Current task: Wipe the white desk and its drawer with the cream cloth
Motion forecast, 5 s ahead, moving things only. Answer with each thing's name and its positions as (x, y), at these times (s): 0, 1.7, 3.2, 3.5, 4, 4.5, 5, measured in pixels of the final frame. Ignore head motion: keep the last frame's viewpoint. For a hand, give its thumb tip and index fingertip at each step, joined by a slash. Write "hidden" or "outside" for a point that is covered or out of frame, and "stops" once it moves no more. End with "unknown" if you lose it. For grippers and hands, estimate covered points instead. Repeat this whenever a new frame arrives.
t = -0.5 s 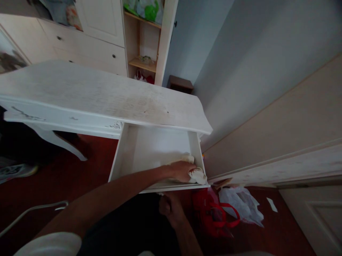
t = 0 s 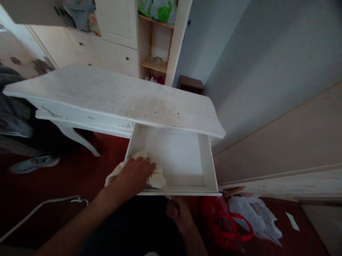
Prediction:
cream cloth: (145, 173) (206, 170) (154, 103) (152, 102) (150, 101) stops
white desk drawer: (172, 162) (161, 163) hidden hidden (166, 159) (170, 151) (171, 138)
left hand: (143, 175)/(153, 171) (227, 181)/(226, 180) (156, 106)/(159, 98) (157, 109)/(157, 99) (158, 109)/(157, 100) (156, 110)/(158, 99) (155, 110)/(158, 100)

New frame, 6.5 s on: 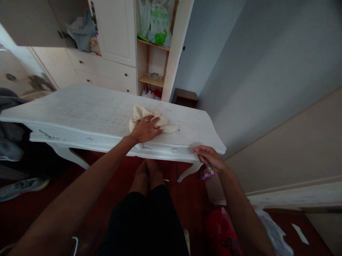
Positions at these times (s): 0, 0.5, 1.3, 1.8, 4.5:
cream cloth: (151, 120) (155, 121) (143, 150) (171, 156) hidden
left hand: (161, 129)/(159, 119) (161, 127)/(148, 112) (144, 154)/(131, 146) (177, 154)/(171, 151) unknown
right hand: (195, 150)/(192, 152) (211, 125)/(211, 130) (212, 127)/(211, 131) (212, 127)/(212, 131) (215, 127)/(215, 130)

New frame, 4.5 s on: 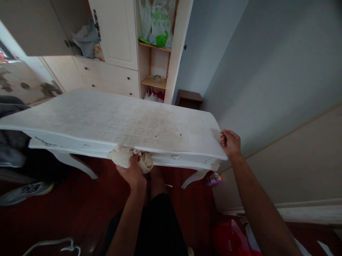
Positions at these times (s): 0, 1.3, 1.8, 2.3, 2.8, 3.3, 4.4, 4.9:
cream cloth: hidden (194, 171) (135, 172) (170, 107) (176, 125) (172, 128) stops

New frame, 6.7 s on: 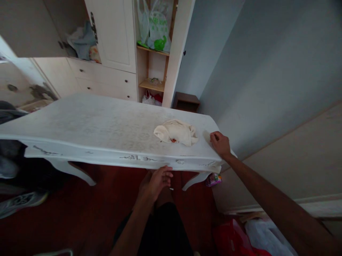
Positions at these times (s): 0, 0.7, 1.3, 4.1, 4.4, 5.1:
cream cloth: (176, 132) (176, 132) (176, 132) (156, 168) (147, 171) (146, 226)
white desk drawer: (179, 163) (179, 163) (178, 183) (182, 196) (185, 197) (183, 195)
left hand: (168, 167)/(171, 170) (181, 164)/(184, 169) (186, 206)/(188, 214) (190, 245)/outside (188, 244)/(187, 254) (189, 251)/(190, 253)
right hand: (211, 134)/(209, 137) (205, 136)/(204, 139) (205, 138)/(203, 138) (166, 154)/(175, 150) (146, 159)/(148, 153) (144, 236)/(143, 233)

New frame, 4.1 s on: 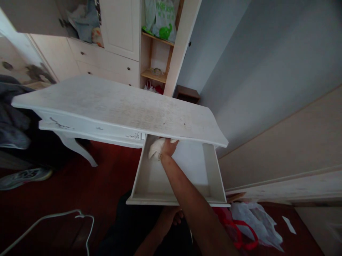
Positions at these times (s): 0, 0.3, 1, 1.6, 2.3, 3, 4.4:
cream cloth: (158, 148) (150, 148) (149, 187) (173, 169) (191, 154) (191, 159) (153, 189)
white desk drawer: (179, 172) (181, 173) (180, 171) (176, 171) (168, 176) (168, 177) (181, 171)
right hand: (168, 136)/(175, 134) (150, 138)/(151, 134) (147, 194)/(146, 194) unknown

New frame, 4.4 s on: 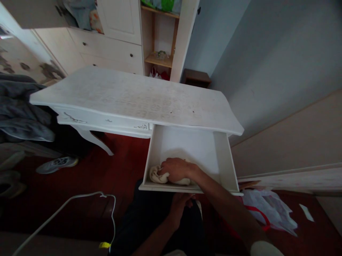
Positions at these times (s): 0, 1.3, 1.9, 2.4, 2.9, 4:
cream cloth: (164, 176) (232, 179) (164, 188) (150, 161) (151, 140) (194, 185)
white desk drawer: (190, 159) (177, 161) (184, 160) (190, 159) (190, 160) (187, 158)
right hand: (169, 178)/(162, 179) (238, 177)/(232, 165) (170, 199)/(165, 175) (147, 154)/(143, 143) (151, 136)/(150, 126) (202, 194)/(194, 177)

